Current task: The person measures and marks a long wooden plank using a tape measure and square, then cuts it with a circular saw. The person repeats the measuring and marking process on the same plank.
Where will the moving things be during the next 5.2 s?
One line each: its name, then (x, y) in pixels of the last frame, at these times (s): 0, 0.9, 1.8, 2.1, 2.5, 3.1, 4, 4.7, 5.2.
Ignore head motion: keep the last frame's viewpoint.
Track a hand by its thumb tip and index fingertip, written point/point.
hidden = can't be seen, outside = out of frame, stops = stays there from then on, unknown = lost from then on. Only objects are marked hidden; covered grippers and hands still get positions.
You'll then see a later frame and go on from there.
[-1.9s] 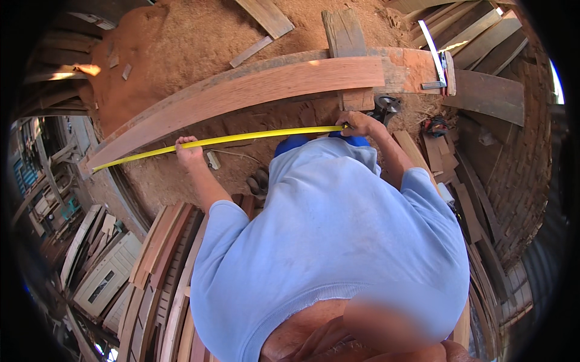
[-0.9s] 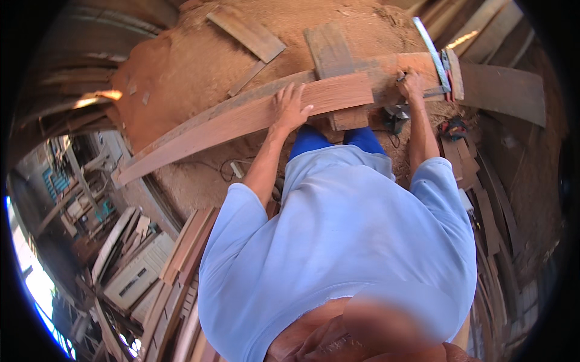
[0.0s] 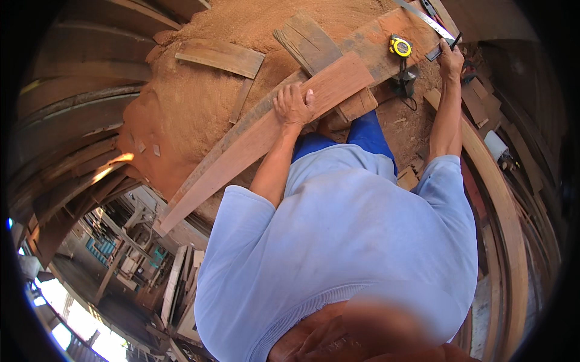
metal try square with black handle: (433, 24) (335, 59) stops
black pencil: (455, 43) (364, 88) (368, 88) (368, 88) (368, 88) (368, 88) (371, 73) (380, 92) (381, 91)
left hand: (310, 92)/(298, 83) (345, 110)/(352, 80) (347, 107)/(358, 82) stops
right hand: (441, 41)/(441, 43) (352, 94)/(353, 90) (353, 93)/(355, 88) (353, 93)/(355, 87) (354, 93)/(355, 89) (354, 93)/(355, 89) (368, 73)/(367, 64) (376, 93)/(375, 88) (379, 91)/(377, 82)

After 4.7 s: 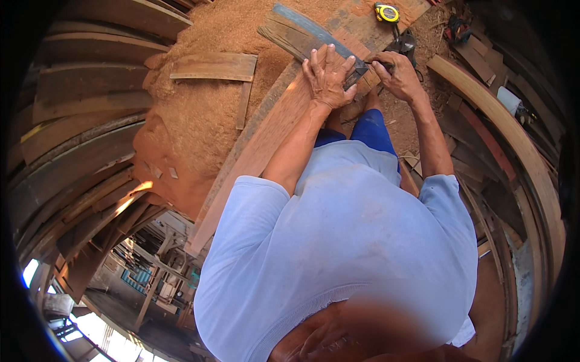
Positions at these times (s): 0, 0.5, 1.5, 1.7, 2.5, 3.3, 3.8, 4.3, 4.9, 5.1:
yellow and black tape measure: (388, 14) (388, 14) (388, 14) (388, 14) (388, 14) (388, 14) (379, 31) (319, 127) (335, 122) (294, 138)
metal try square with black handle: (325, 36) (325, 36) (323, 35) (324, 35) (323, 36) outside stops
black pencil: (378, 63) (379, 61) (364, 50) (382, 64) (377, 67) hidden hidden hidden hidden hidden
left hand: (353, 87)/(355, 60) (353, 87)/(354, 59) (352, 88)/(354, 61) (353, 88)/(355, 61) (354, 88)/(355, 61) (351, 80)/(338, 51) (344, 78)/(327, 60) (318, 128)/(317, 120) (226, 200)/(227, 197) (265, 156)/(267, 149)
right hand: (374, 64)/(372, 60) (376, 61)/(372, 53) (357, 51)/(352, 45) (375, 64)/(373, 61) (369, 70)/(367, 69) (415, 2)/outside (382, 44)/(377, 26) (316, 141)/(316, 114) (352, 101)/(341, 95) (298, 142)/(291, 132)

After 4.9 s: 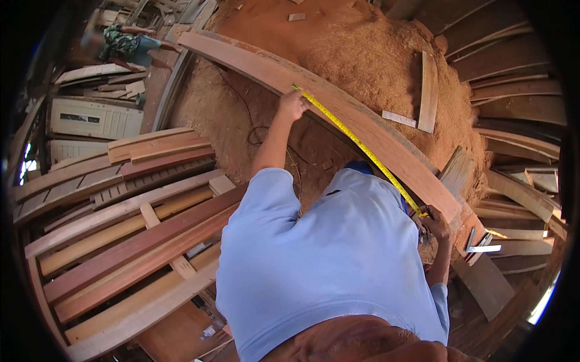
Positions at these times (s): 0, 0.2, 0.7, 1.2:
yellow and black tape measure: (424, 214) (394, 174) (424, 209) (395, 165)
left hand: (303, 88)/(305, 90) (364, 139)/(366, 140) (275, 85)/(277, 85) (290, 87)/(292, 87)
right hand: (421, 218)/(421, 208) (389, 177)/(392, 168) (423, 217)/(422, 209) (392, 173)/(394, 162)

